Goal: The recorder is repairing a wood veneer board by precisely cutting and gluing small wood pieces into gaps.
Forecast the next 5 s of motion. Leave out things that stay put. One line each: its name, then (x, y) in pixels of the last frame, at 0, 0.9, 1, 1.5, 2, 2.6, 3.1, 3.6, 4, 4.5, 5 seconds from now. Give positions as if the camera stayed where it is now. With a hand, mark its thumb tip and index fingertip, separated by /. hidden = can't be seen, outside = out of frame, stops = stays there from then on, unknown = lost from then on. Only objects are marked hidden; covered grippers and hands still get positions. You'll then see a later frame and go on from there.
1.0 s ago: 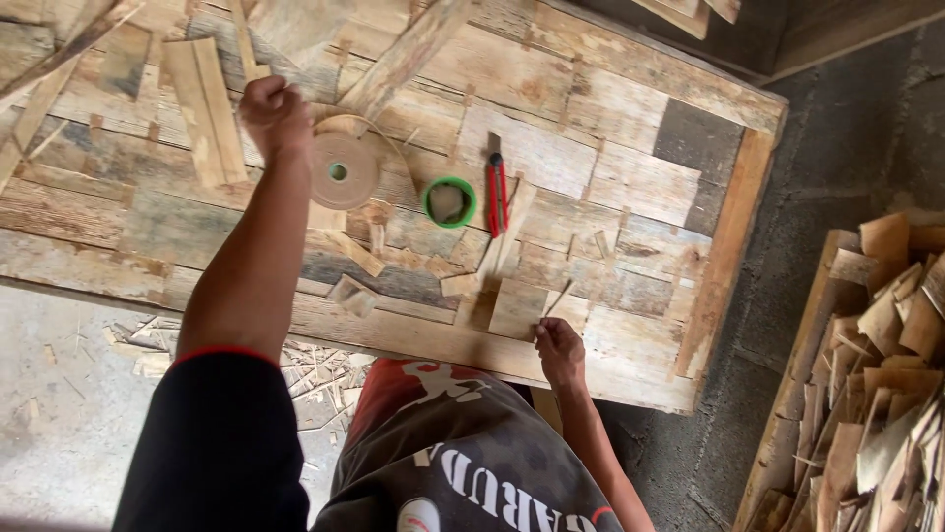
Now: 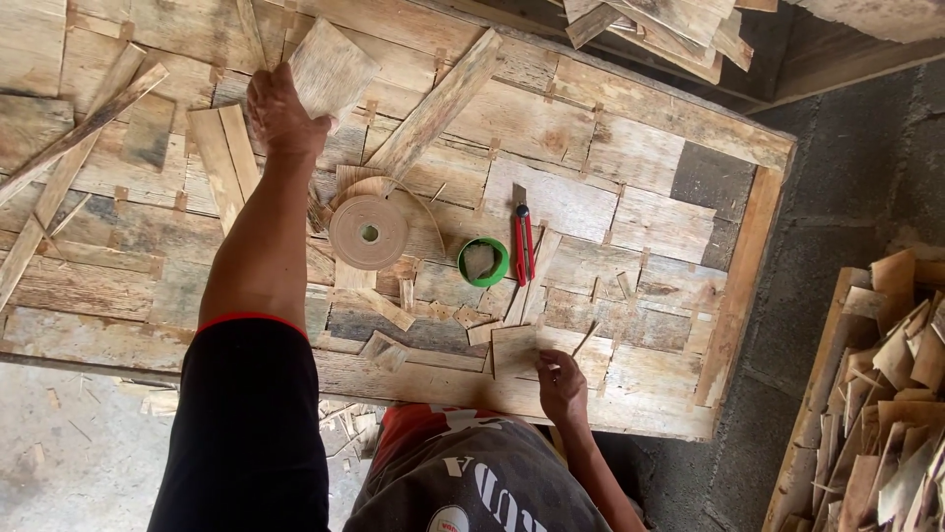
square pale veneer sheet: (328, 69) (341, 68) (341, 63) (355, 90) (441, 187) (545, 259) (666, 310) (723, 300) (723, 315) (756, 279) (741, 239)
red utility knife: (523, 239) (523, 239) (523, 239) (523, 239) (529, 235) (602, 256) (716, 311) (743, 318) (773, 309) (790, 296) (760, 269)
left hand: (330, 119)/(281, 64) (352, 116)/(289, 36) (354, 114)/(285, 36) (355, 132)/(340, 95) (376, 204)/(450, 188) (512, 284)/(503, 217) (620, 347)/(677, 273) (695, 272)/(677, 248) (694, 287)/(710, 255) (676, 242)/(691, 227) (658, 248)/(674, 237)
right hand: (539, 361)/(541, 355) (516, 398)/(543, 378) (511, 399)/(531, 375) (541, 247)/(541, 243) (519, 261)/(540, 248) (574, 277)/(582, 271) (676, 317)/(672, 308) (708, 317)/(705, 310) (746, 310)/(744, 302) (760, 290)/(765, 286) (739, 262)/(743, 265)

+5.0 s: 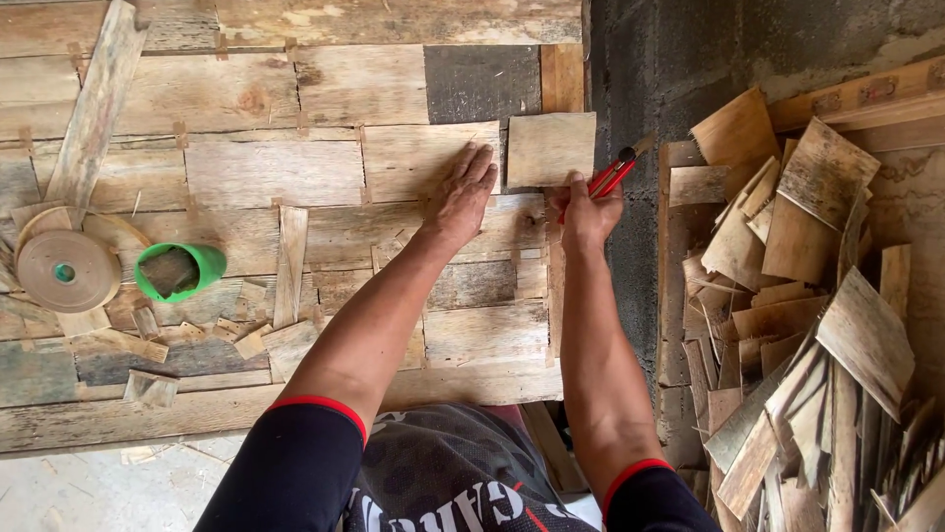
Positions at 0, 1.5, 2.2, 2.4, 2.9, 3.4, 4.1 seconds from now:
red utility knife: (611, 174) (598, 159) (595, 160) (594, 159) (590, 155) (590, 158) (542, 152)
left hand: (474, 186)/(495, 164) (467, 185)/(503, 166) (465, 188)/(501, 167) (465, 189)/(500, 166) (500, 167)/(496, 166) (513, 162)/(513, 144) (504, 166)/(517, 152)
right hand: (578, 173)/(590, 174) (575, 171)/(578, 178) (570, 175)/(576, 180) (569, 174)/(575, 180) (565, 171)/(573, 179) (571, 169)/(584, 166) (551, 182)/(554, 145)

